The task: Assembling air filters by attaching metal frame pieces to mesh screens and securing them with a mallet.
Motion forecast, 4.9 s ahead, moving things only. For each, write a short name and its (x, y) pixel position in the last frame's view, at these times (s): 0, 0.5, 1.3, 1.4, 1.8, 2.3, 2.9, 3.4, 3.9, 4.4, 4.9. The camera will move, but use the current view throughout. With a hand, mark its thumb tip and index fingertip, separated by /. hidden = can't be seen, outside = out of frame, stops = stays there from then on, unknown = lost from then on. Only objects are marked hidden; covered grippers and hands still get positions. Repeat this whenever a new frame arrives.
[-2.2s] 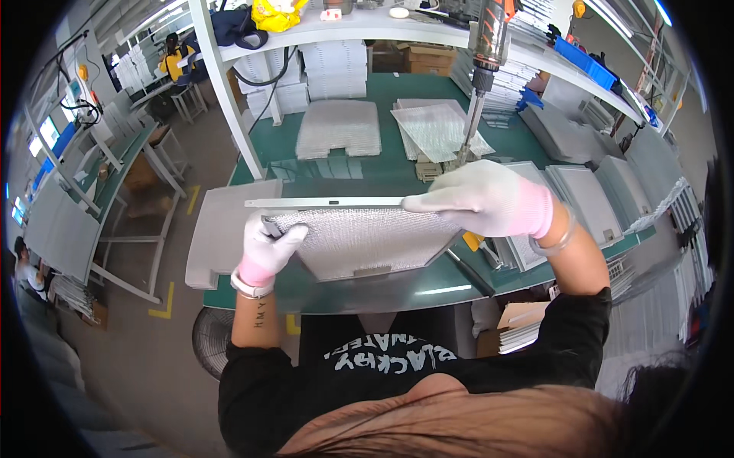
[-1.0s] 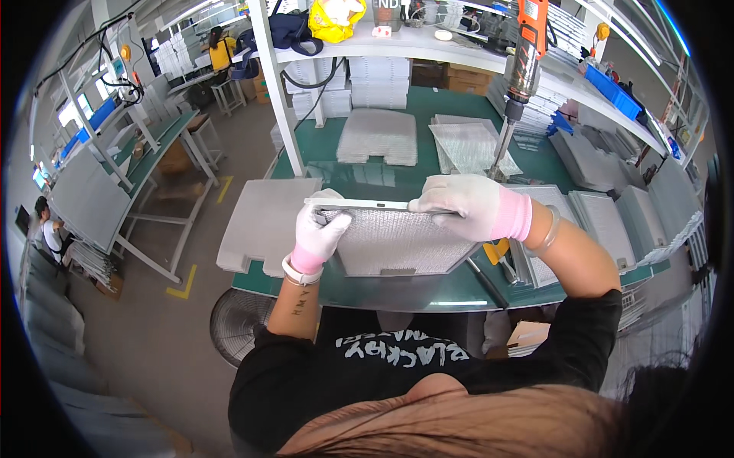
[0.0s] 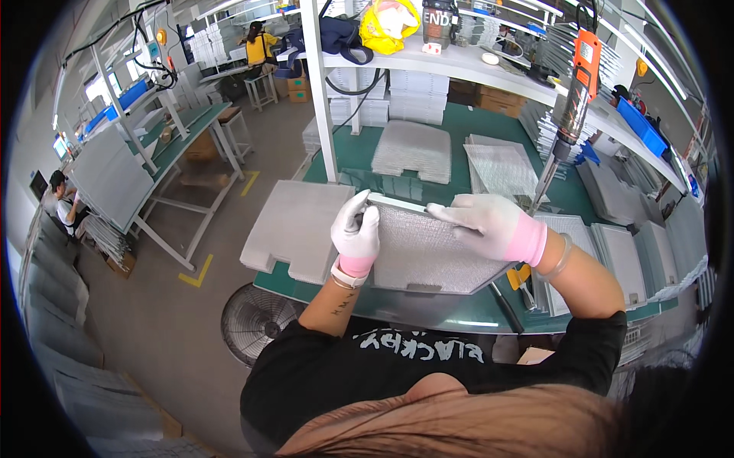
framed mesh air filter: (429, 247) (424, 251) (430, 257) (431, 257) (429, 259) (427, 260) (425, 267) (432, 254) (435, 236) (415, 218) (419, 217)
mallet with black handle: (498, 294) (498, 294) (498, 294) (498, 294) (498, 294) (498, 294) (498, 294) (498, 294) (498, 294) (514, 295) (607, 235)
left hand: (375, 208)/(366, 193) (373, 218)/(365, 200) (381, 226)/(372, 209) (377, 226)/(368, 208) (375, 229)/(367, 208) (376, 232)/(370, 212) (382, 236)/(376, 220) (365, 230)/(373, 203) (364, 187)/(367, 166) (485, 246)/(499, 245) (495, 255)/(493, 227)
right hand: (464, 231)/(433, 206) (464, 232)/(429, 214) (433, 233)/(431, 218) (420, 230)/(422, 216) (415, 240)/(419, 223) (418, 239)/(423, 224) (410, 240)/(417, 228) (435, 231)/(442, 219) (541, 237)/(547, 215) (511, 310)/(515, 303) (605, 277)/(619, 242)

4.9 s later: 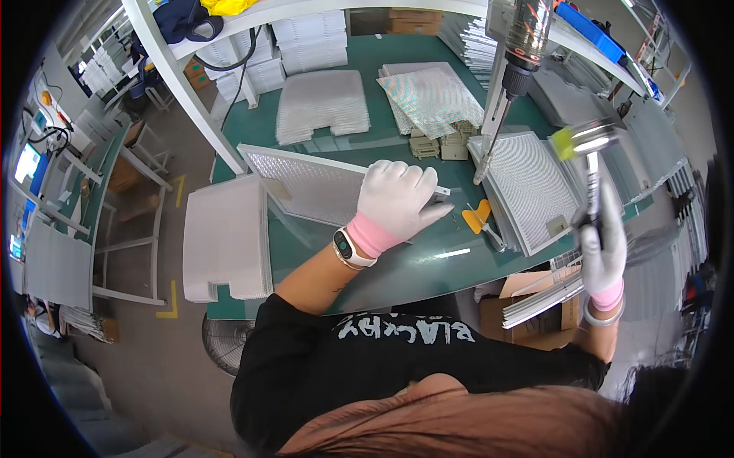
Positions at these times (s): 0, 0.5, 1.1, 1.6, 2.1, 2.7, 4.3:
framed mesh air filter: (335, 191) (333, 191) (330, 190) (332, 190) (336, 192) (313, 210) (529, 193)
mallet with black handle: (593, 189) (545, 237) (558, 207) (566, 196) (463, 241) (450, 238) (450, 238)
left hand: (441, 210)/(431, 179) (429, 203)/(420, 184) (437, 205)/(417, 190) (436, 198)/(418, 193) (440, 203)/(425, 206) (192, 200)/(219, 190) (173, 263)/(173, 254)
right hand: (587, 227)/(600, 181) (517, 251)/(546, 224) (549, 229)/(563, 195) (549, 231)/(562, 192) (464, 248)/(459, 223) (421, 210)/(425, 184) (562, 237)/(573, 230)

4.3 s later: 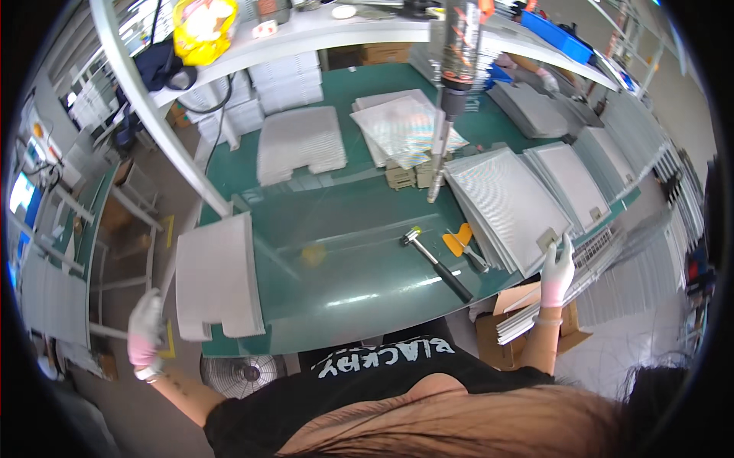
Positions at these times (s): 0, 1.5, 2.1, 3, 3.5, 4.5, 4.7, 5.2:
fine notched mesh sheet: (216, 276) (324, 247) (326, 250) stops
notched expanded mesh sheet: (300, 140) (289, 100) (317, 227) (316, 251) (319, 252) (327, 253) stops
left hand: (166, 303)/(166, 295) (248, 123)/(249, 120) (285, 291)/(270, 274) (291, 292)/(273, 276) (294, 297)/(276, 282) (302, 298)/(283, 282) (303, 297)/(283, 281) (316, 290)/(318, 280)
right hand: (550, 245)/(560, 235) (365, 267)/(359, 245) (388, 264)/(406, 221) (374, 273)/(382, 242) (377, 269)/(383, 240) (381, 275)/(387, 243) (381, 275)/(386, 243) (385, 201)/(394, 178)

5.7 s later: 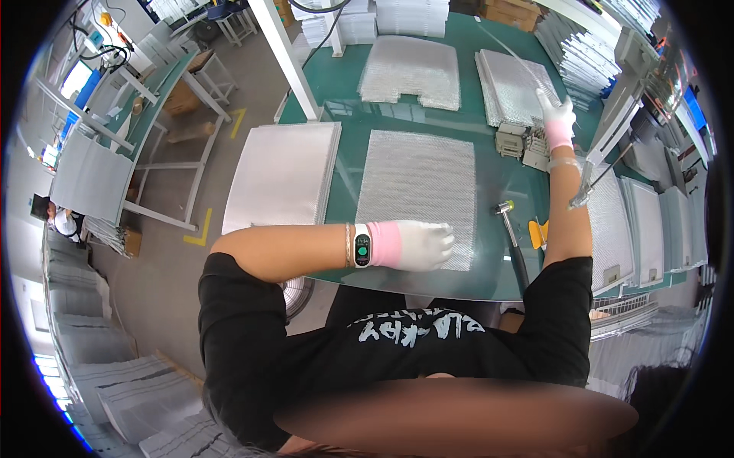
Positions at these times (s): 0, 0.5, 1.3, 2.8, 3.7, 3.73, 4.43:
shiny coarse mesh sheet: (518, 62) (385, 129) (416, 195) (417, 224) (415, 229) stops
left hand: (427, 256)/(430, 250) (384, 191)/(385, 173) (380, 227)/(364, 193) (386, 287)/(399, 289) (404, 298)/(411, 300) (404, 298)/(411, 299) (431, 274)/(446, 248)
right hand: (533, 100)/(561, 99) (464, 239)/(502, 192) (454, 249)/(478, 219) (423, 308)/(418, 298) (440, 292)/(433, 295) (440, 292)/(433, 295) (437, 295)/(422, 295)

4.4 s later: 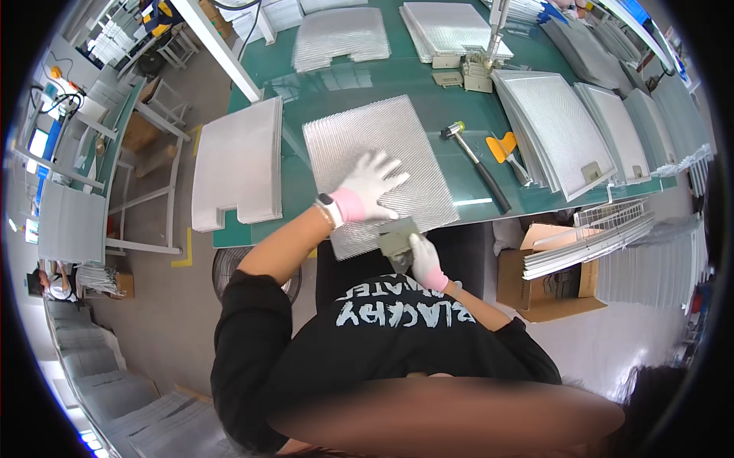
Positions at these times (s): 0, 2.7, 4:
shiny coarse mesh sheet: (376, 169) (378, 132) (362, 110)
gray plastic latch: (397, 242) (379, 179) (362, 154)
bent metal frame strip: hidden (442, 220) (435, 205)
left hand: (400, 210)/(408, 181) (353, 241)/(339, 217) (413, 144)/(420, 146)
right hand: (415, 235)/(401, 240) (446, 146)/(440, 148) (433, 182)/(434, 159)

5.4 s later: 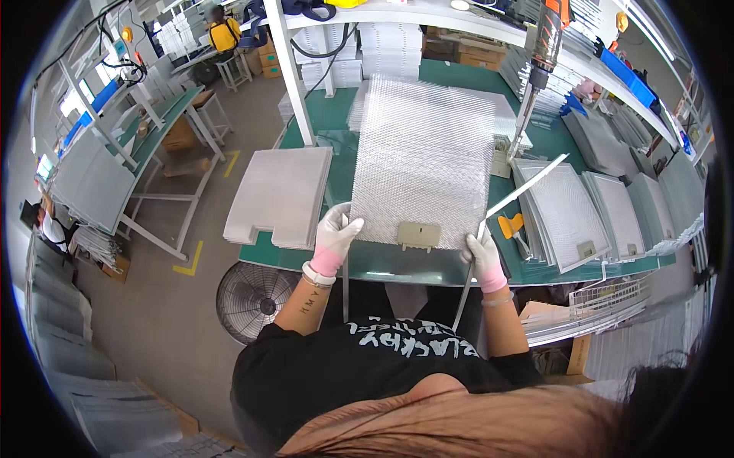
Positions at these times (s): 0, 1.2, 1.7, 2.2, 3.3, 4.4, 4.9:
shiny coarse mesh sheet: (422, 164) (414, 91) (408, 165) (401, 186) (395, 194) (397, 197) (404, 186)
gray plastic latch: (419, 235) (407, 179) (397, 225) (395, 233) (397, 222) (394, 228) (399, 222)
bent metal frame strip: (469, 275) (479, 191) (480, 203) (478, 196) (467, 204) (466, 206) (477, 195)
left hand: (360, 222)/(356, 202) (349, 181)/(345, 167) (336, 165)/(337, 145) (327, 170)/(330, 149) (336, 188)/(337, 181) (344, 187)/(344, 178) (342, 181)/(342, 173)
right hand: (469, 234)/(467, 230) (468, 183)/(470, 178) (481, 172)/(481, 161) (488, 176)/(483, 159) (483, 190)/(458, 158) (461, 175)/(419, 154) (488, 166)/(484, 114)

